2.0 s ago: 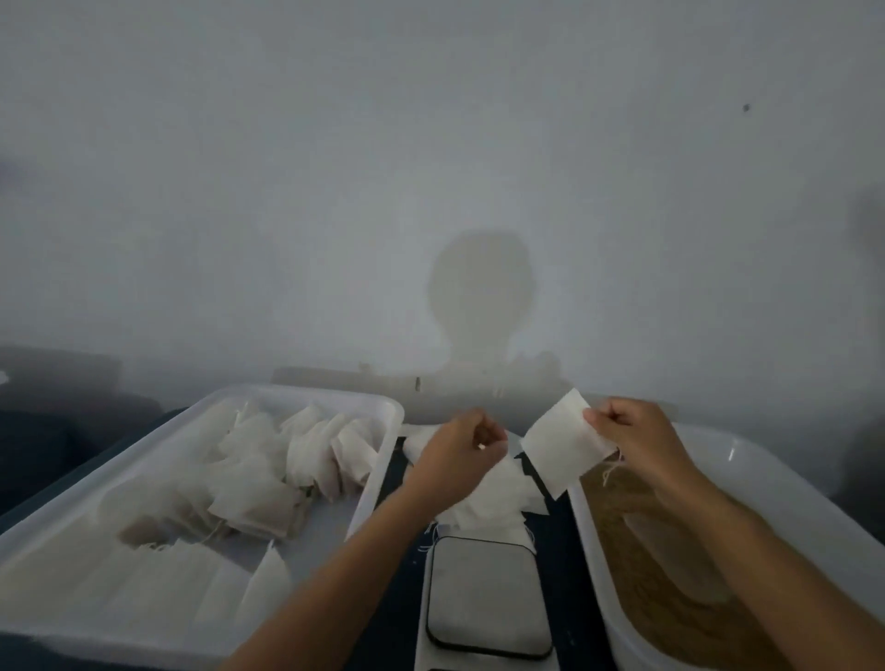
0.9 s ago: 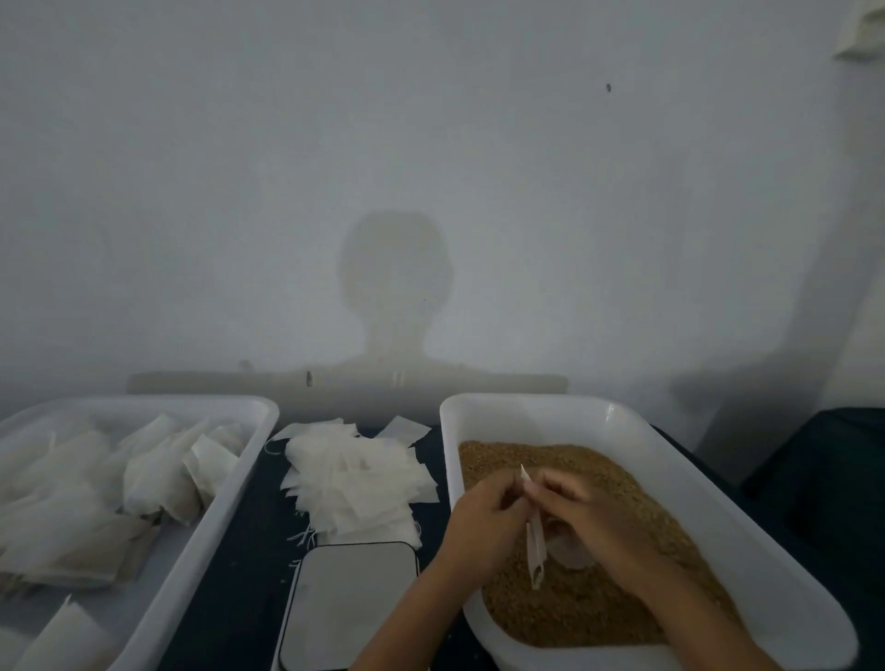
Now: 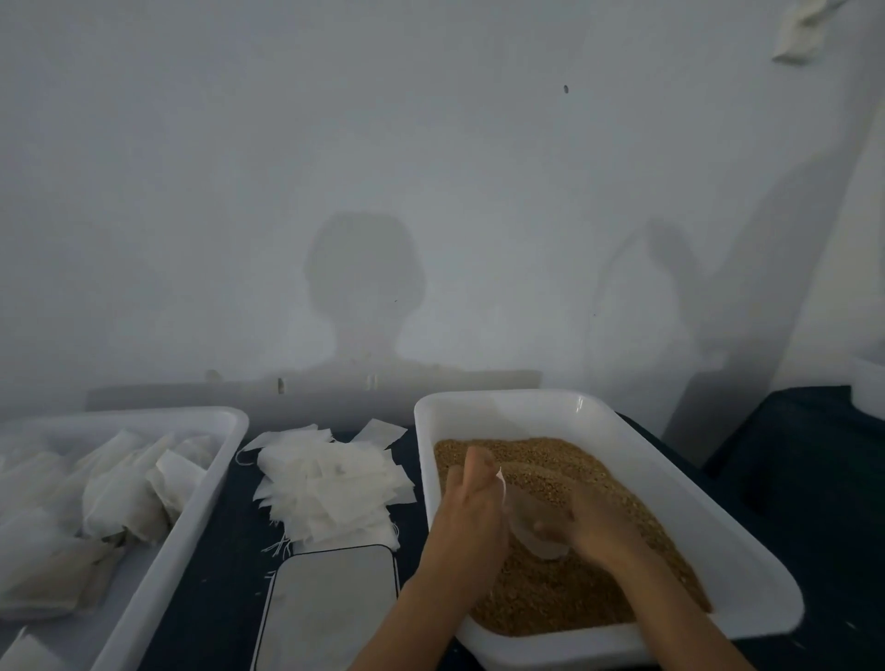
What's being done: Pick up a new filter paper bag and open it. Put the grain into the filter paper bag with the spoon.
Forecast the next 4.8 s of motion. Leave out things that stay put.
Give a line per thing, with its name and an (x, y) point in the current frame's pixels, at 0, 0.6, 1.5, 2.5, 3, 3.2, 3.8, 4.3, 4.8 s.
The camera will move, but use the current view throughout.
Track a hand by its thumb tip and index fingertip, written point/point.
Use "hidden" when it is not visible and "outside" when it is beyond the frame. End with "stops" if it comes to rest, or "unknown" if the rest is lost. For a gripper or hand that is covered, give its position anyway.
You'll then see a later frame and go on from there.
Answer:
white filter paper bag: (501, 491) (481, 476) (485, 482) (498, 516) (491, 490) (492, 493) (492, 521) (494, 525) (496, 494)
clear plastic scoop: (550, 534) (603, 508) (589, 506) (576, 441) (592, 526) (568, 548) (591, 476) (580, 463) (588, 491)
left hand: (495, 489)/(510, 489) (475, 493)/(489, 451) (479, 475)/(486, 469) (510, 503)/(504, 501) (477, 464)/(484, 459) (473, 462)/(480, 463) (494, 495)/(492, 490) (500, 499)/(495, 490) (479, 459)/(481, 469)
right hand: (535, 525)/(557, 498) (610, 487)/(589, 467) (618, 519)/(616, 505) (604, 409)/(582, 418) (608, 495)/(591, 497) (581, 522)/(570, 529) (617, 486)/(613, 475) (600, 459)/(589, 449) (604, 505)/(617, 512)

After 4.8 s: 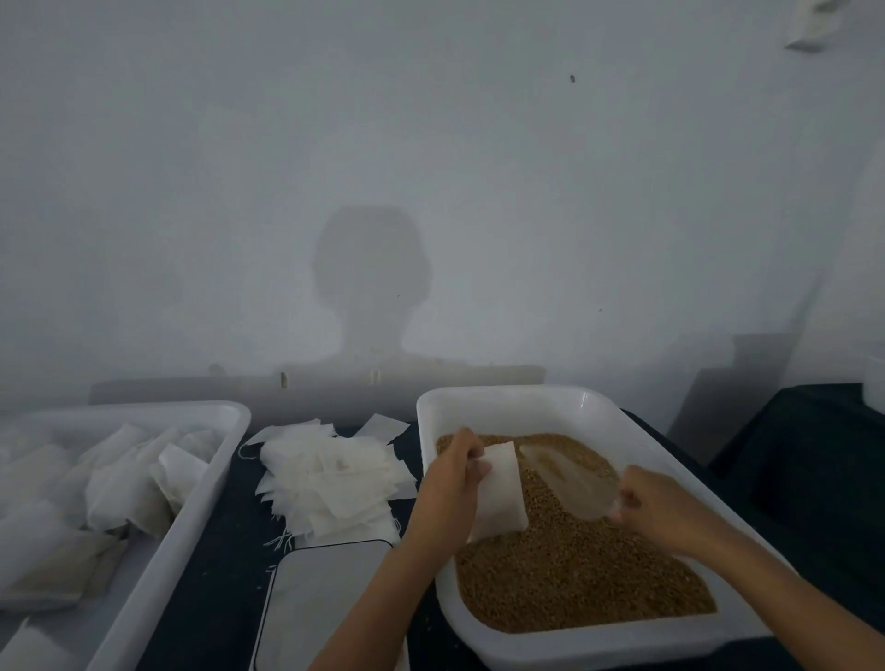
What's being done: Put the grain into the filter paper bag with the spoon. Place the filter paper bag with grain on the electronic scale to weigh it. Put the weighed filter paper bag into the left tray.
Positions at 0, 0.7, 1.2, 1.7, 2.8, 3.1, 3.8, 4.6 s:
white filter paper bag: (498, 491) (402, 464) (319, 548) (335, 566) (339, 564) (333, 569) outside outside
clear plastic scoop: (592, 490) (543, 532) stops
left hand: (481, 456)/(483, 466) (387, 411)/(379, 415) (317, 538)/(290, 538) (284, 544)/(264, 527) (318, 528)/(297, 505) (340, 543)/(314, 491) outside outside
right hand: (607, 504)/(621, 511) (431, 458)/(416, 456) (332, 527)/(338, 548) (375, 530)/(371, 515) (358, 521)/(361, 501) (337, 508)/(340, 474) (4, 543)/outside outside

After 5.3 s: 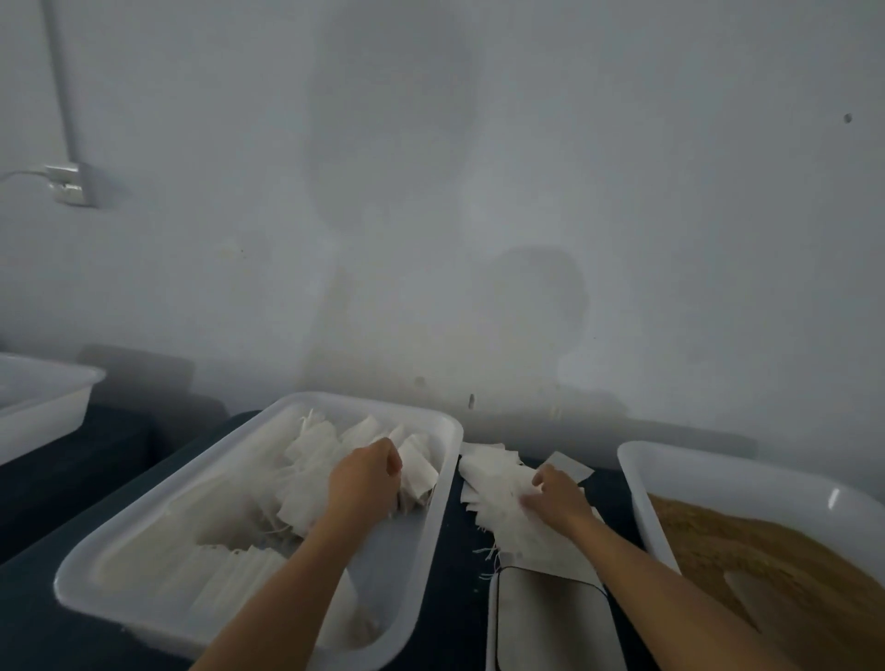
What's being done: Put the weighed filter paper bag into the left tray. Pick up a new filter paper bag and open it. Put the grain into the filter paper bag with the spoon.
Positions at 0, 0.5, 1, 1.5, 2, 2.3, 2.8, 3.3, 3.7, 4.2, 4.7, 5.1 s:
white filter paper bag: hidden (543, 458) (762, 501) (831, 639) (816, 628) (812, 624) (809, 633) (836, 642) outside (784, 638) (727, 535) (728, 537)
clear plastic scoop: (767, 609) (767, 609) (767, 609) (767, 609) (767, 609) (767, 609) (767, 609) (789, 627) (806, 643) (829, 662) outside (804, 640)
left hand: (386, 465)/(397, 463) (406, 459)/(407, 459) (721, 480)/(726, 493) (806, 571)/(829, 598) (810, 581)/(807, 596) (811, 574)/(806, 571) (827, 600)/(804, 555) (795, 579)/(824, 600) outside (753, 542)/(753, 539) (737, 531)/(734, 514) (738, 541)/(739, 524)
right hand: (521, 495)/(532, 487) (567, 454)/(571, 473) (780, 480)/(797, 498) (801, 597)/(824, 613) (808, 585)/(811, 612) (822, 579)/(807, 597) (803, 589)/(805, 587) (836, 602)/(846, 605) (837, 606)/(837, 606) outside/(862, 630) outside (815, 623)/(818, 627)

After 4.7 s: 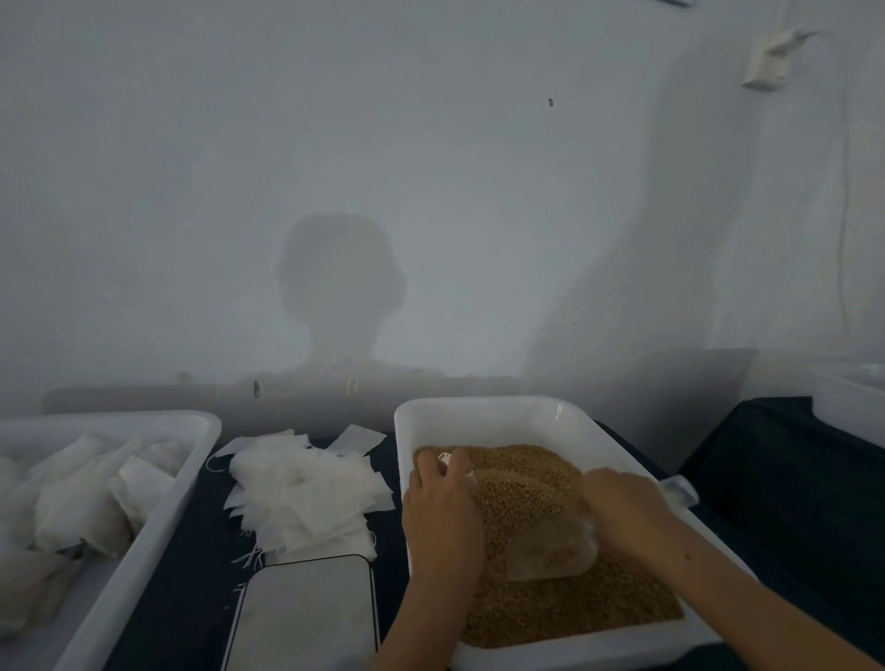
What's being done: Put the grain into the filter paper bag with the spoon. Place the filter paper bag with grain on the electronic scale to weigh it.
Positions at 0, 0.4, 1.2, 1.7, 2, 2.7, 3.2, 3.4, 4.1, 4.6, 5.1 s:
white filter paper bag: (456, 470) (458, 471) (502, 514) (509, 543) (508, 544) (483, 519) (491, 510) (488, 480) (303, 530) (318, 587) (316, 588)
clear plastic scoop: (578, 540) (519, 537) (588, 498) (594, 501) (591, 500) (573, 484) (541, 540) (540, 549) stops
left hand: (462, 464)/(464, 450) (465, 473)/(468, 457) (503, 518)/(505, 513) (504, 521)/(514, 521) (508, 534)/(510, 524) (469, 478)/(477, 490) (473, 472)/(481, 481) (462, 446)/(468, 462) (285, 514)/(270, 532) (295, 566)/(278, 573) (191, 567)/(196, 558)
right hand: (599, 506)/(603, 523) (526, 520)/(526, 523) (627, 519)/(624, 499) (620, 508)/(613, 486) (618, 504)/(610, 484) (584, 504)/(598, 495) (555, 525)/(547, 496) (486, 476)/(480, 479) (305, 506)/(312, 524) (319, 563)/(322, 553) (376, 541)/(368, 527)

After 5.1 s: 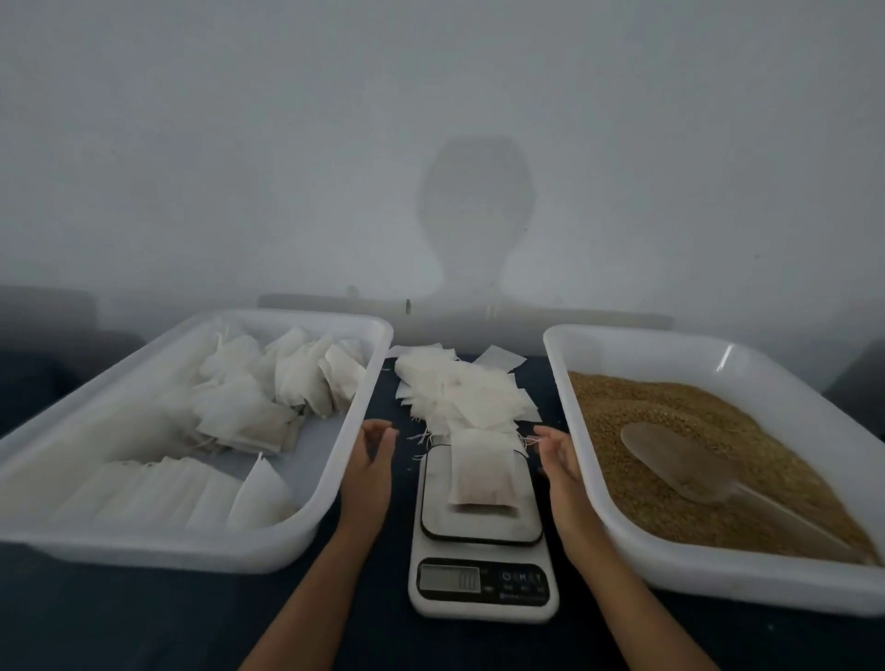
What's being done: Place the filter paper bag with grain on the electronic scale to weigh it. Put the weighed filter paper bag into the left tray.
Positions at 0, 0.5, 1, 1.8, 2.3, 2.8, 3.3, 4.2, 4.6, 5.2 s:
white filter paper bag: (484, 470) (484, 470) (484, 470) (427, 399) (200, 398) (157, 432) (143, 450) hidden hidden hidden
left hand: (390, 432)/(395, 425) (390, 434)/(391, 426) (423, 437)/(422, 425) (418, 383)/(409, 384) (213, 389)/(170, 395) (137, 439)/(131, 426) (108, 418)/(118, 402) (277, 379)/(277, 377) (285, 383)/(285, 387) (327, 360)/(328, 360)
right hand: (540, 440)/(529, 429) (542, 444)/(530, 436) (524, 443)/(509, 430) (463, 414)/(430, 378) (259, 383)/(221, 362) (196, 453)/(189, 452) (161, 459)/(170, 455) (467, 416)/(480, 401) (455, 418)/(474, 414) (515, 347)/(517, 362)

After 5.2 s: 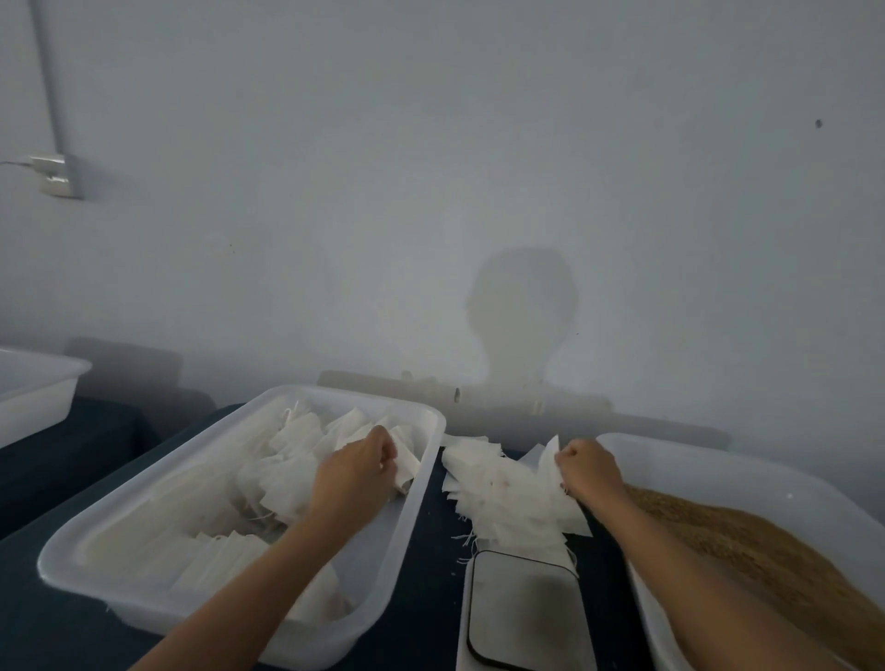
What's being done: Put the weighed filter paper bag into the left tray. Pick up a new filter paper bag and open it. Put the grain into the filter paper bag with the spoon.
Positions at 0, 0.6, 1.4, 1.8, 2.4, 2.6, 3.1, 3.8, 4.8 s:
white filter paper bag: (549, 468) (772, 563) (777, 603) (787, 603) (781, 602) (788, 608) (796, 594) (705, 528) (698, 482)
clear plastic scoop: (742, 610) (742, 610) (742, 610) (742, 610) (742, 610) (742, 610) (742, 610) (804, 626) (811, 570)
left hand: (390, 452)/(391, 452) (781, 515)/(779, 539) (778, 558)/(779, 580) (798, 575)/(793, 594) (786, 567)/(793, 590) (776, 571)/(770, 586) (845, 629)/(782, 596) (695, 497)/(689, 488) (712, 494)/(714, 498)
right hand: (567, 456)/(570, 472) (769, 531)/(782, 560) (773, 570)/(753, 582) (774, 565)/(759, 576) (774, 573)/(752, 579) (789, 581)/(792, 603) (796, 578)/(800, 603) (825, 619)/(812, 619) (820, 574)/(830, 581)

